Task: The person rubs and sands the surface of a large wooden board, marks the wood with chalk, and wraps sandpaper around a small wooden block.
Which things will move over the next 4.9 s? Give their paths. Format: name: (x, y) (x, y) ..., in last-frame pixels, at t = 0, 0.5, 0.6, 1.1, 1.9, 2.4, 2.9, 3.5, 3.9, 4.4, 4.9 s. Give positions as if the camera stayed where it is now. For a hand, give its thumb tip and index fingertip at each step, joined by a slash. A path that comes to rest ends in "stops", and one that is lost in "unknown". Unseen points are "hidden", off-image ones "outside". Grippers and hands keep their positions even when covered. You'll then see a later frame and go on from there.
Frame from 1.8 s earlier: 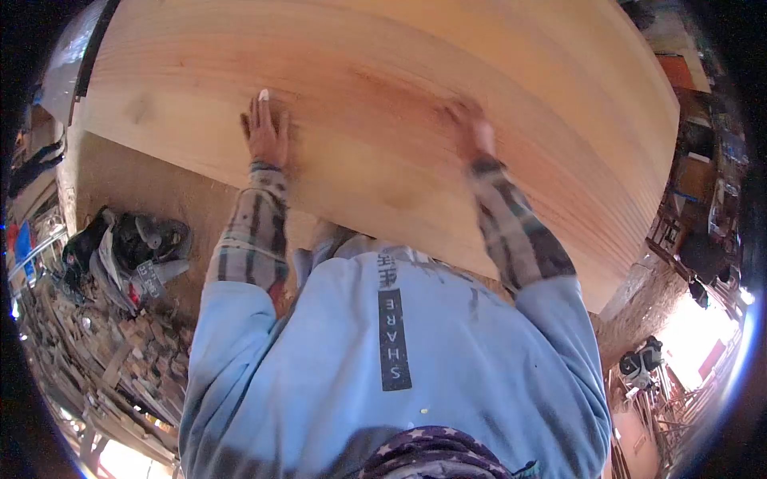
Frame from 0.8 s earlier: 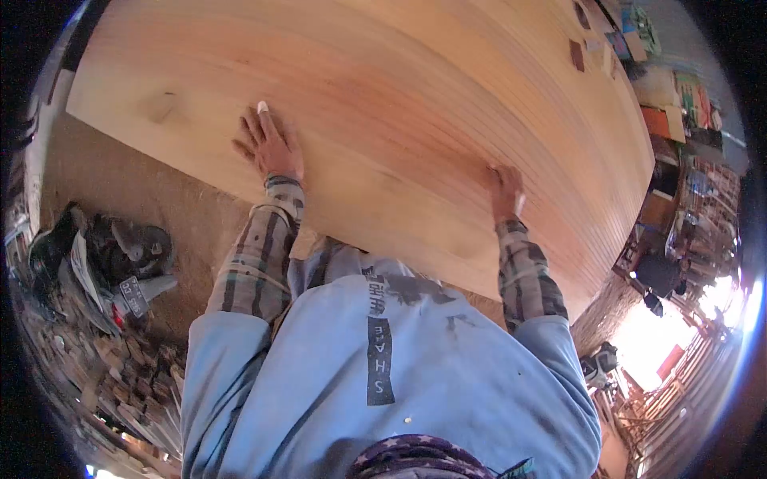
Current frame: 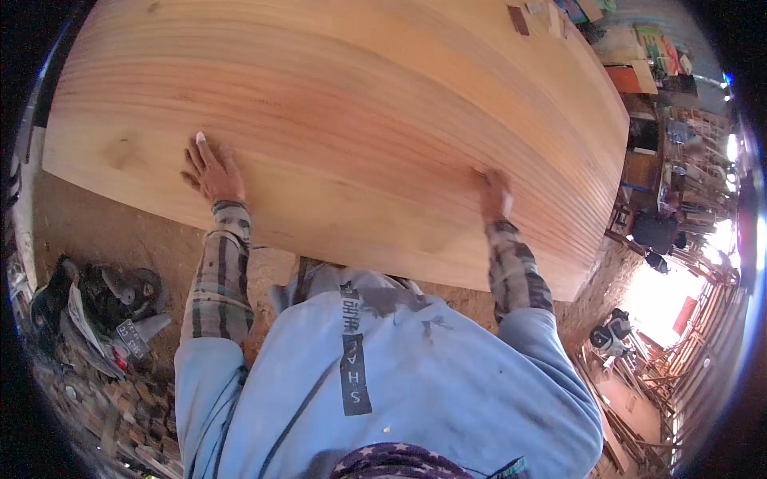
small folded piece of dark brown sandpaper: (483, 174) (488, 181) (532, 212) (459, 158) (454, 150) (436, 146) (216, 64) (544, 210) (526, 238) (533, 179) (538, 189)
right hand: (473, 176)/(472, 168) (496, 184)/(492, 175) (531, 215)/(532, 208) (470, 170)/(467, 157) (455, 157)/(450, 147) (439, 149)/(440, 146) (209, 73)/(213, 71) (539, 209)/(537, 206) (527, 249)/(529, 237) (566, 255)/(574, 252) (563, 250)/(571, 248)

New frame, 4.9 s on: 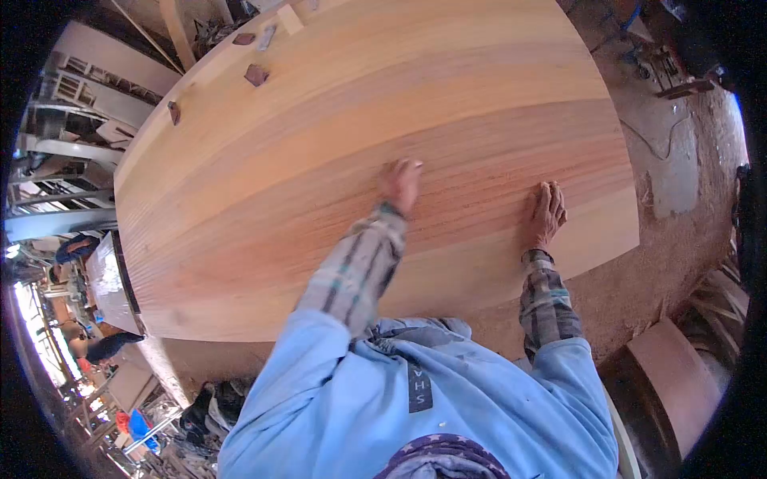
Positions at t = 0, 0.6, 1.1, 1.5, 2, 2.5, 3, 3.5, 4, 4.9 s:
small folded piece of dark brown sandpaper: (409, 166) (394, 167) (320, 197) (382, 179) (464, 151) (271, 219) (354, 196) (445, 169) (328, 210) (305, 214)
left hand: (404, 174)/(405, 170) (391, 174)/(395, 169) (332, 197)/(334, 192) (382, 184)/(390, 176) (456, 160)/(466, 153) (287, 214)/(289, 210) (359, 202)/(365, 193) (429, 177)/(439, 168) (328, 212)/(333, 207) (297, 220)/(302, 214)
right hand: (533, 196)/(546, 183) (534, 197)/(546, 184) (535, 198)/(546, 184) (536, 197)/(547, 183) (535, 198)/(547, 184) (532, 197)/(544, 184) (532, 197)/(545, 183) (533, 197)/(545, 184) (530, 198)/(544, 185) (353, 248)/(356, 230)

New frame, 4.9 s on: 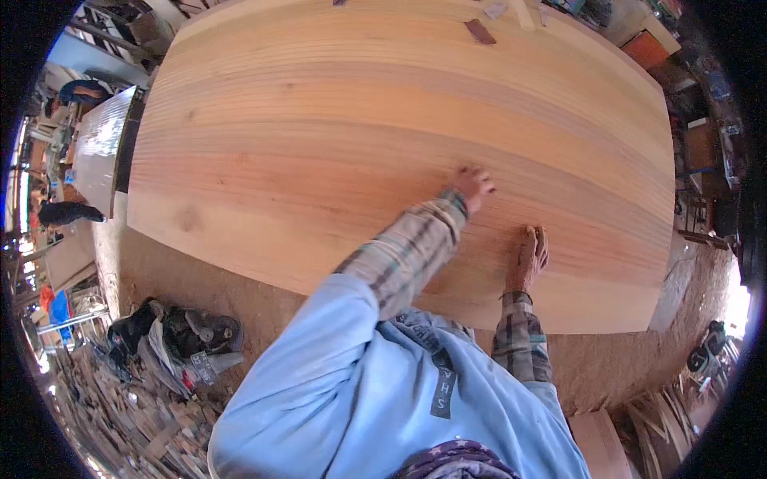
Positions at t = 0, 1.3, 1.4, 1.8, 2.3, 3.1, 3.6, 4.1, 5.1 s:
small folded piece of dark brown sandpaper: (488, 188) (422, 164) (476, 170) (582, 185) (646, 205) (433, 160) (627, 208) (635, 204) (614, 186)
left hand: (475, 189)/(483, 186) (429, 167)/(431, 163) (478, 172)/(481, 170) (585, 187)/(587, 185) (646, 206)/(645, 204) (441, 165)/(446, 162) (627, 211)/(629, 208) (633, 209)/(636, 207) (616, 191)/(619, 187)
right hand: (523, 244)/(533, 230) (595, 305)/(604, 302) (613, 299)/(622, 297) (633, 263)/(641, 265) (628, 261)/(638, 262) (641, 262)/(647, 261) (638, 263)/(646, 263) (641, 260)/(648, 260) (652, 285)/(661, 284)

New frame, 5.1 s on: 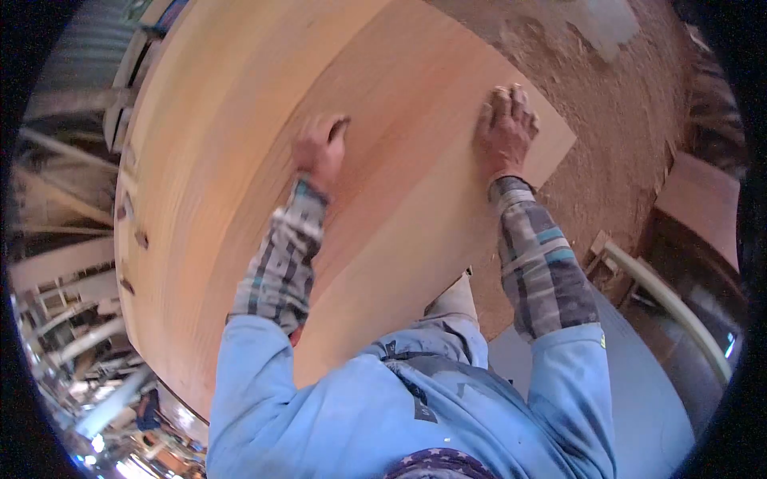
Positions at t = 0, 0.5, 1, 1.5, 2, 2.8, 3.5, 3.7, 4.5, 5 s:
small folded piece of dark brown sandpaper: (338, 127) (294, 109) (188, 366) (218, 203) (285, 116) (187, 303) (228, 187) (211, 237) (327, 52) (181, 326)
left hand: (346, 125)/(342, 119) (278, 156)/(281, 145) (176, 368)/(174, 365) (223, 202)/(218, 197) (281, 128)/(289, 118) (190, 316)/(187, 309) (226, 205)/(230, 195) (214, 249)/(210, 239) (326, 63)/(326, 56) (188, 325)/(183, 321)
right hand: (490, 105)/(501, 88) (399, 216)/(417, 187) (351, 206)/(372, 175) (395, 183)/(412, 153) (410, 190)/(425, 158) (411, 180)/(430, 149) (403, 184)/(417, 152) (406, 179)/(419, 149) (419, 176)/(436, 147) (416, 184)/(433, 155)

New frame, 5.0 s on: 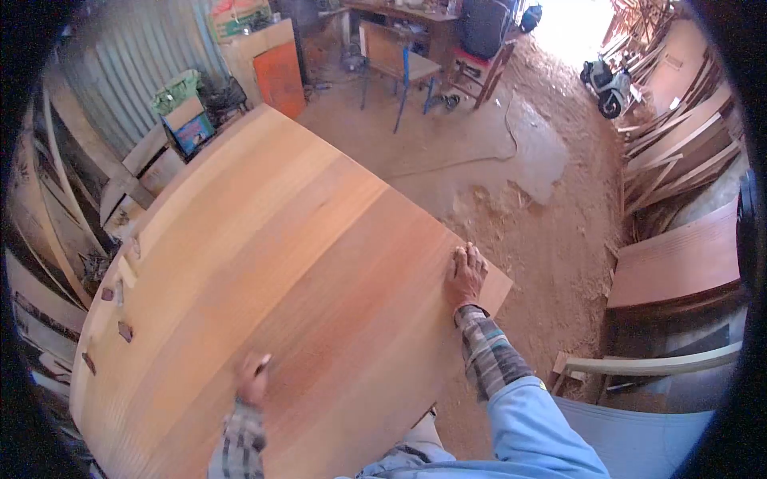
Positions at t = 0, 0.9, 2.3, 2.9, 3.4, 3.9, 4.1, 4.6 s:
small folded piece of dark brown sandpaper: (261, 366) (415, 191) (312, 291) (217, 401) (380, 222) (238, 345) (253, 329) (324, 255)
left hand: (268, 366)/(266, 361) (411, 200)/(410, 196) (316, 294)/(317, 288) (221, 397)/(220, 394) (377, 226)/(379, 221) (251, 339)/(248, 335) (261, 327)/(259, 323) (323, 256)/(324, 254)

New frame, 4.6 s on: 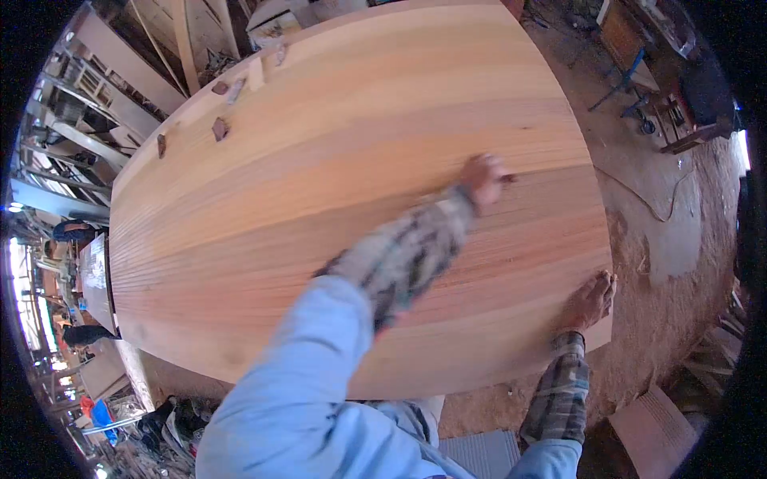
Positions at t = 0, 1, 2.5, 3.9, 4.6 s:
small folded piece of dark brown sandpaper: (506, 178) (451, 185) (350, 192) (365, 191) (573, 156)
left hand: (504, 179)/(507, 178) (451, 191)/(457, 186) (348, 201)/(354, 193) (369, 196)/(372, 192) (567, 160)/(571, 156)

